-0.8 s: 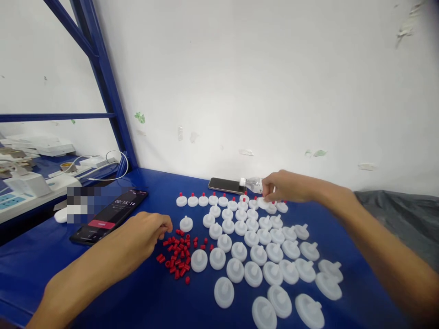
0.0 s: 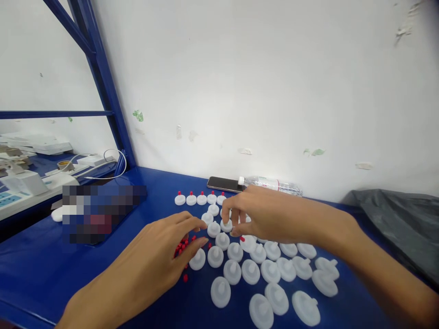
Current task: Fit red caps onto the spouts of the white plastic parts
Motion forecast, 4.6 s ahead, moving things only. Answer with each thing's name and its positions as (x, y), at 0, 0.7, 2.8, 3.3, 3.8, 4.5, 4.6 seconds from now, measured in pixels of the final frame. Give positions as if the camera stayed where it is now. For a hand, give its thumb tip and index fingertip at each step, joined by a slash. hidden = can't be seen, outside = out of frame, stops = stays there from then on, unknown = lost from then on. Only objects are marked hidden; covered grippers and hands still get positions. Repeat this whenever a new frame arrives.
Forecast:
white plastic spouted part: hidden hidden hidden hidden (266, 197) (209, 240) (208, 233)
white plastic spouted part: (248, 242) (213, 238) (267, 204) (262, 205) hidden hidden hidden
small red cap: (242, 239) (212, 220) hidden hidden hidden hidden hidden
small red cap: hidden hidden hidden hidden (263, 191) (213, 227) (195, 239)
left hand: (205, 236)/(209, 230) (217, 245)/(213, 235) unknown
right hand: (235, 231)/(229, 229) (203, 228)/(202, 217) (261, 204)/(265, 201) (258, 203)/(263, 203) (265, 203)/(269, 200) (219, 235)/(223, 246) (206, 236)/(207, 240)

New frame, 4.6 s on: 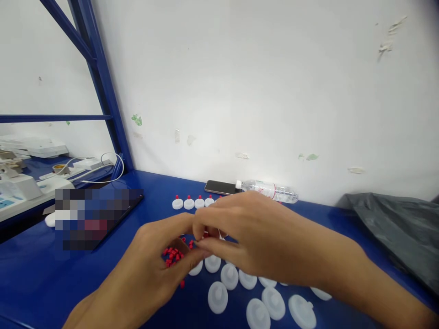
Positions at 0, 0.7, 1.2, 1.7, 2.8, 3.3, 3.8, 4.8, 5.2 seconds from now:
white plastic spouted part: hidden hidden (277, 209) (277, 209) (278, 206) (220, 230) (202, 224) (281, 161) (280, 206)
white plastic spouted part: (206, 238) (196, 228) (259, 169) (270, 204) hidden hidden hidden hidden hidden
small red cap: hidden hidden (280, 204) hidden hidden (223, 220) hidden hidden hidden
left hand: (208, 241)/(211, 243) (185, 219)/(180, 250) (153, 199)/(134, 231) (159, 229)/(160, 237) (159, 229)/(161, 241) (200, 247)/(201, 225) unknown
right hand: (203, 241)/(205, 244) (182, 249)/(194, 227) (255, 174)/(253, 171) (265, 205)/(268, 203) (275, 203)/(278, 201) (223, 224)/(224, 230) (191, 248)/(189, 209) (271, 165)/(271, 161) (272, 206)/(276, 204)

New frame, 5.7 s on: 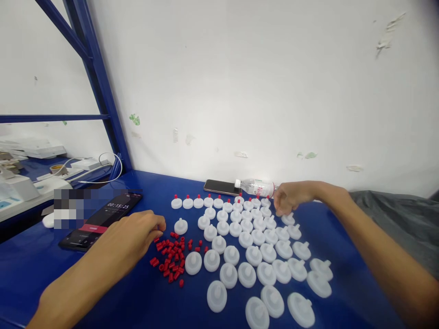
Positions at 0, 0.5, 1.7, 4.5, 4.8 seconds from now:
white plastic spouted part: hidden hidden hidden (256, 196) (248, 184)
white plastic spouted part: (265, 203) (265, 201) (199, 218) hidden hidden
small red cap: (269, 196) (261, 196) (188, 208) hidden hidden
small red cap: hidden hidden hidden (257, 188) (242, 179)
left hand: (158, 229)/(162, 235) (163, 226)/(166, 233) (202, 233)/(193, 213) (169, 216)/(174, 223) (183, 213)/(184, 206)
right hand: (275, 215)/(279, 213) (262, 201)/(262, 198) (198, 233)/(199, 200) (254, 193)/(257, 192) (242, 183)/(245, 181)

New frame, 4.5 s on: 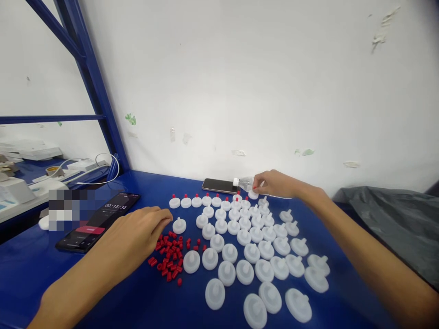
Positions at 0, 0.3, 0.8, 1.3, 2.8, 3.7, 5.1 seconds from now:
white plastic spouted part: (246, 205) (246, 205) hidden hidden (246, 205) (204, 222) (252, 199)
white plastic spouted part: (254, 194) (245, 183) (206, 226) (228, 176) hidden hidden hidden
small red cap: (254, 186) (239, 177) hidden hidden hidden hidden hidden
small red cap: (247, 198) (247, 198) hidden hidden (247, 199) hidden (163, 221)
left hand: (167, 216)/(172, 222) (179, 212)/(181, 206) (191, 231)/(184, 254) (138, 195)/(113, 234) (160, 228)/(170, 233) (186, 225)/(175, 254) (165, 222)/(167, 220)
right hand: (252, 191)/(255, 190) (240, 182)/(242, 180) (184, 263)/(181, 210) (224, 183)/(220, 191) (247, 205)/(250, 204) (191, 241)/(195, 229) (250, 195)/(251, 196)

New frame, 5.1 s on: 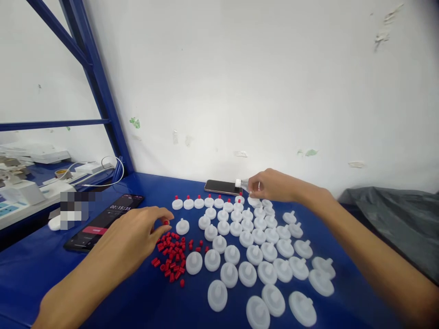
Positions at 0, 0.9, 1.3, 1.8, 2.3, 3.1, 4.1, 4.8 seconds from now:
white plastic spouted part: (239, 207) (239, 207) (239, 207) (239, 207) (239, 207) (239, 207) (226, 193) (200, 224)
white plastic spouted part: (239, 199) (240, 198) (234, 179) (197, 220) (247, 179) (248, 192) hidden hidden
small red cap: (241, 194) (238, 194) (229, 176) (198, 195) (158, 221) hidden hidden hidden
small red cap: (239, 201) (239, 201) (239, 201) (239, 201) (239, 201) (239, 201) (229, 186) hidden
right hand: (252, 196)/(253, 197) (235, 196)/(238, 203) (232, 183)/(224, 179) (192, 228)/(173, 204) (241, 176)/(243, 178) (235, 195)/(237, 199) (227, 190)/(227, 192) (186, 242)/(194, 225)

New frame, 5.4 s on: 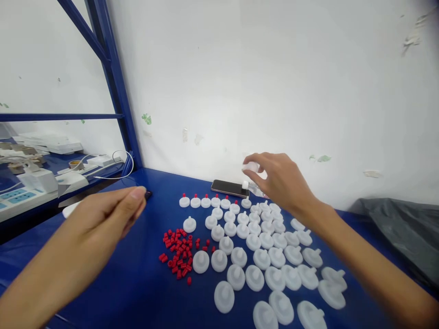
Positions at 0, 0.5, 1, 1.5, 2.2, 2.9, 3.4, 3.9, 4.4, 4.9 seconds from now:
white plastic spouted part: (226, 204) (226, 204) (226, 204) (226, 204) (226, 204) (226, 204) (226, 204) (226, 204) (225, 203) (214, 206)
white plastic spouted part: (235, 208) (235, 208) (235, 208) (236, 202) (217, 208) (247, 180) (237, 204) (236, 206) hidden hidden
white plastic spouted part: (252, 168) (248, 203) (246, 205) hidden hidden (247, 204) hidden hidden hidden hidden
small red cap: (236, 202) (236, 202) (236, 202) (236, 197) (207, 206) (175, 215) (158, 220) hidden hidden hidden
small red cap: (227, 197) (227, 197) (227, 197) (227, 197) (227, 197) (227, 197) (227, 197) (227, 197) (226, 196) (203, 205)
left hand: (149, 195)/(133, 225) (166, 220)/(166, 223) (156, 226)/(161, 231) unknown
right hand: (245, 172)/(242, 168) (247, 198)/(249, 199) (241, 201)/(245, 204) (235, 201)/(232, 204) (212, 221)/(203, 189) (241, 181)/(240, 178) (233, 201)/(233, 202) (236, 202)/(233, 205) (227, 203)/(222, 204) (210, 213)/(203, 199)

